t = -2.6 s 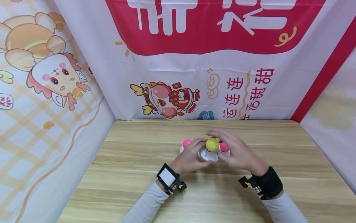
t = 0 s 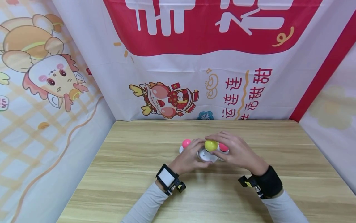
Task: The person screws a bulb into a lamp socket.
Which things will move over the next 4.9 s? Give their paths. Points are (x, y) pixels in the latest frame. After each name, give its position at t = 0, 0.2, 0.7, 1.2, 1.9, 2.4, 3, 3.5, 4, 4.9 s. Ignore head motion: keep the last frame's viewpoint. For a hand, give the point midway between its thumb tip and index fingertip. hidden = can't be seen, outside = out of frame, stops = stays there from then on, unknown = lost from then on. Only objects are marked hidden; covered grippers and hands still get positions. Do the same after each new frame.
yellow light bulb: (211, 146) (211, 146) (211, 146) (210, 145) (210, 144) (209, 143) (200, 143) (187, 141) (177, 142) (170, 143)
white round lamp socket: (207, 155) (208, 155) (207, 155) (207, 154) (206, 153) (205, 152) (195, 152) (183, 150) (174, 150) (170, 150)
left hand: (208, 153) (208, 153) (208, 152) (209, 152) (208, 151) (208, 149) (196, 150) (184, 148) (175, 148) (170, 147)
right hand: (205, 146) (206, 146) (205, 146) (205, 146) (205, 144) (205, 143) (196, 144) (184, 142) (174, 142) (167, 143)

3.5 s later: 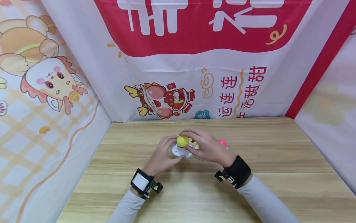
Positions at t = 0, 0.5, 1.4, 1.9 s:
yellow light bulb: (183, 141) (172, 142) (166, 143) (166, 145)
white round lamp socket: (180, 150) (170, 150) (167, 151) (167, 152)
left hand: (180, 148) (171, 148) (167, 147) (167, 148)
right hand: (179, 142) (170, 142) (163, 143) (163, 144)

